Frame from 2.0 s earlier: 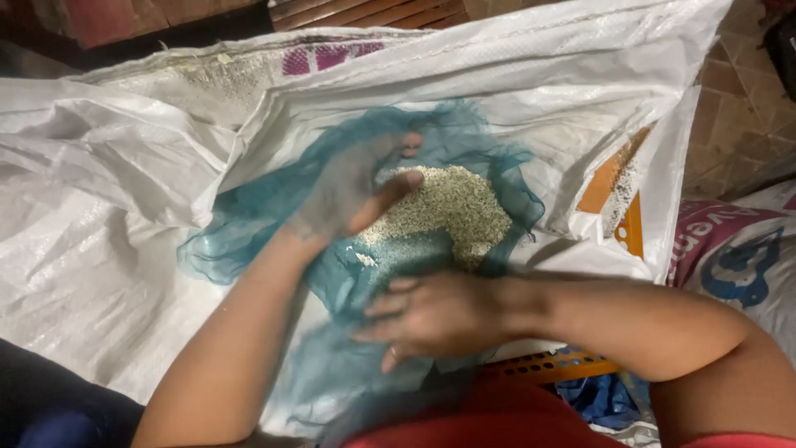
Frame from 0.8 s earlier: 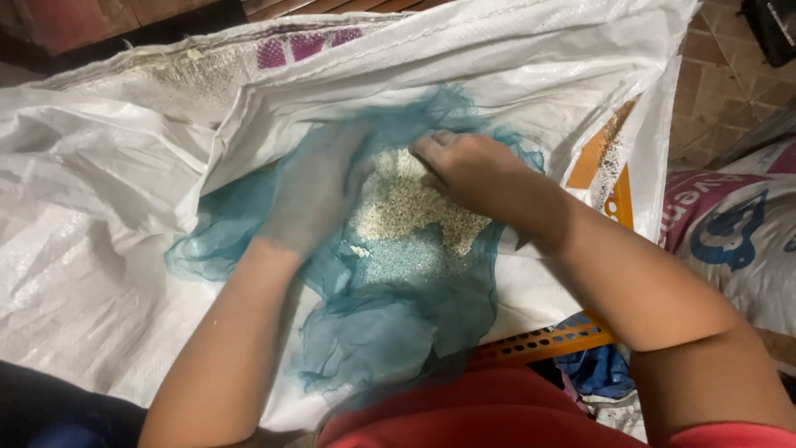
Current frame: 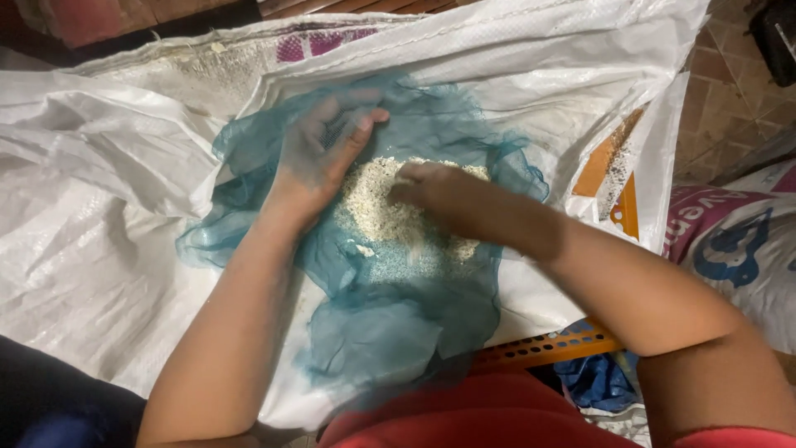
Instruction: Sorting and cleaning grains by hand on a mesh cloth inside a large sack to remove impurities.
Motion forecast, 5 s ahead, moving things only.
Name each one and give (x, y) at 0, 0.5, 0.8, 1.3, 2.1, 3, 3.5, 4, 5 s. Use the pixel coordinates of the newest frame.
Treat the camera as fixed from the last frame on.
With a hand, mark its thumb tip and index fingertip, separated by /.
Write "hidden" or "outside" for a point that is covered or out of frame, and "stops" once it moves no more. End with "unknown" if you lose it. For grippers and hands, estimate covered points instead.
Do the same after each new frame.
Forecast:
left hand: (374, 107)/(387, 99) (374, 118)/(380, 101) (380, 117)/(383, 99) stops
right hand: (423, 210)/(385, 194) (397, 199)/(385, 177) (424, 209)/(385, 198) (402, 183)/(427, 189) (404, 179)/(422, 189) (433, 193)/(407, 198) (397, 190)/(418, 181) (428, 206)/(395, 197) (436, 213)/(383, 200)

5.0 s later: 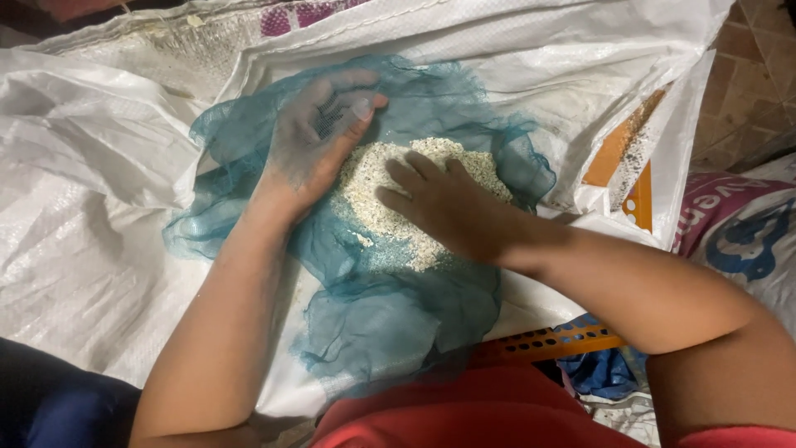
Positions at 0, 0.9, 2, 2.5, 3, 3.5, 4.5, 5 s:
right hand: (437, 202)/(382, 188) (407, 189)/(421, 178) (397, 190)/(383, 168) (411, 154)/(407, 153) (417, 141)/(403, 139) (424, 215)/(367, 175) (417, 154)/(392, 146) (445, 208)/(388, 188)

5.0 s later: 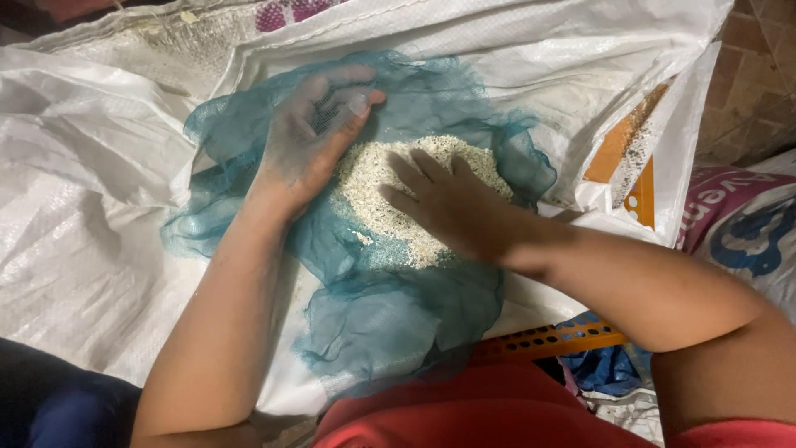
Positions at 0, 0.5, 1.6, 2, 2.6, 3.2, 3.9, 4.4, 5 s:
right hand: (444, 204)/(385, 185) (412, 153)/(381, 125) (382, 230)/(349, 180) (451, 209)/(396, 192) (394, 183)/(372, 135) (440, 208)/(426, 205) (394, 210)/(381, 172) (425, 218)/(400, 214) (427, 125)/(387, 107)

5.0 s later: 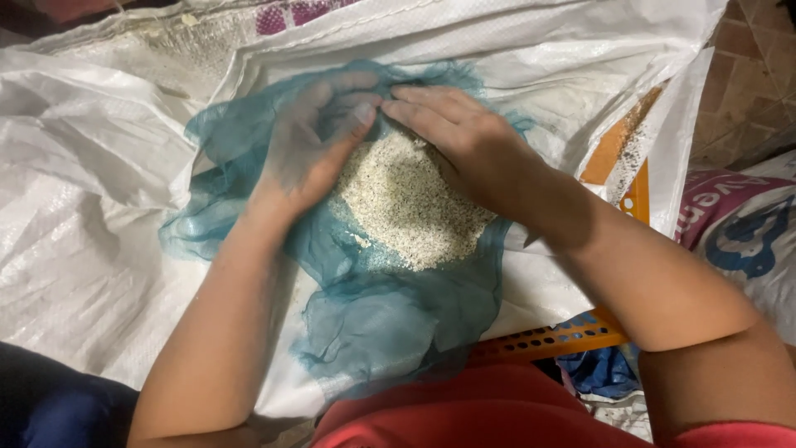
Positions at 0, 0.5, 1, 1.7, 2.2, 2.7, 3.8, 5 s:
left hand: (378, 115)/(380, 84) (445, 224)/(455, 185) (433, 171)/(440, 196) (348, 124)/(373, 97) (348, 108)/(371, 79) (346, 112)/(368, 78) (355, 112)/(371, 77) (361, 108)/(370, 78)
right hand: (427, 127)/(387, 109) (422, 128)/(387, 82) (410, 140)/(382, 77) (416, 134)/(404, 140) (462, 215)/(396, 184) (410, 158)/(378, 137) (402, 155)/(429, 159) (410, 155)/(437, 167)

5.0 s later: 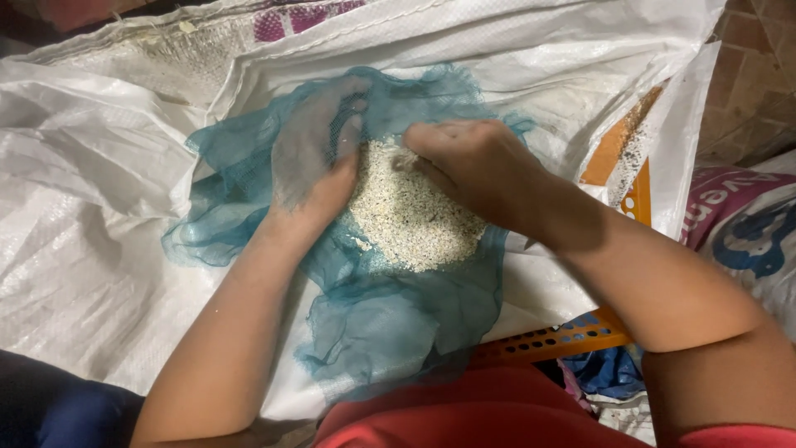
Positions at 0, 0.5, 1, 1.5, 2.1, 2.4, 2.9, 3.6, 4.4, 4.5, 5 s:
teal mesh cloth: (361, 228) (362, 227) (347, 236) (339, 244) (342, 242) (343, 241) (347, 236) stops
pile of pale grains: (413, 207) (410, 206) (416, 207) (404, 213) (391, 223) (422, 208) (411, 214) (405, 216) (406, 213) (407, 211) (417, 209)
left hand: (355, 111)/(365, 80) (352, 112)/(367, 83) (362, 112)/(356, 88) (362, 109)/(344, 83) (362, 111)/(342, 86) (366, 111)/(350, 82) (370, 110)/(352, 82) (371, 116)/(359, 82) (364, 114)/(366, 90) stops
right hand: (405, 157)/(433, 169) (412, 181)/(416, 179) (442, 216)/(424, 189) (423, 152)/(417, 130) (381, 176)/(382, 169) (423, 233)/(376, 193) (436, 166)/(431, 155) (402, 216)/(392, 182) (411, 152)/(421, 141) (423, 151)/(424, 138) (449, 217)/(431, 186)

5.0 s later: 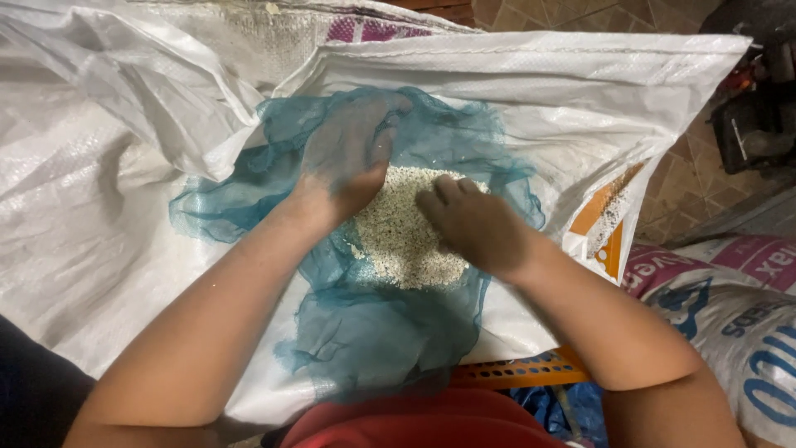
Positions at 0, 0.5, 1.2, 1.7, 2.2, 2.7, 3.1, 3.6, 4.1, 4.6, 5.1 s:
left hand: (402, 127)/(399, 109) (403, 131)/(395, 108) (400, 131)/(402, 109) (403, 136)/(399, 111) (406, 133)/(398, 107) (429, 227)/(454, 229) (422, 241)/(453, 227) (407, 183)/(417, 183) (404, 173)/(396, 170) (405, 161)/(405, 147) (381, 131)/(382, 127)
right hand: (444, 241)/(433, 209) (432, 174)/(448, 170) (439, 249)/(379, 210) (428, 169)/(429, 169) (413, 178)/(422, 179) (443, 161)/(423, 98) (428, 152)/(406, 104) (429, 147)/(412, 101) (437, 147)/(414, 102) (428, 154)/(405, 107) (378, 260)/(360, 195)

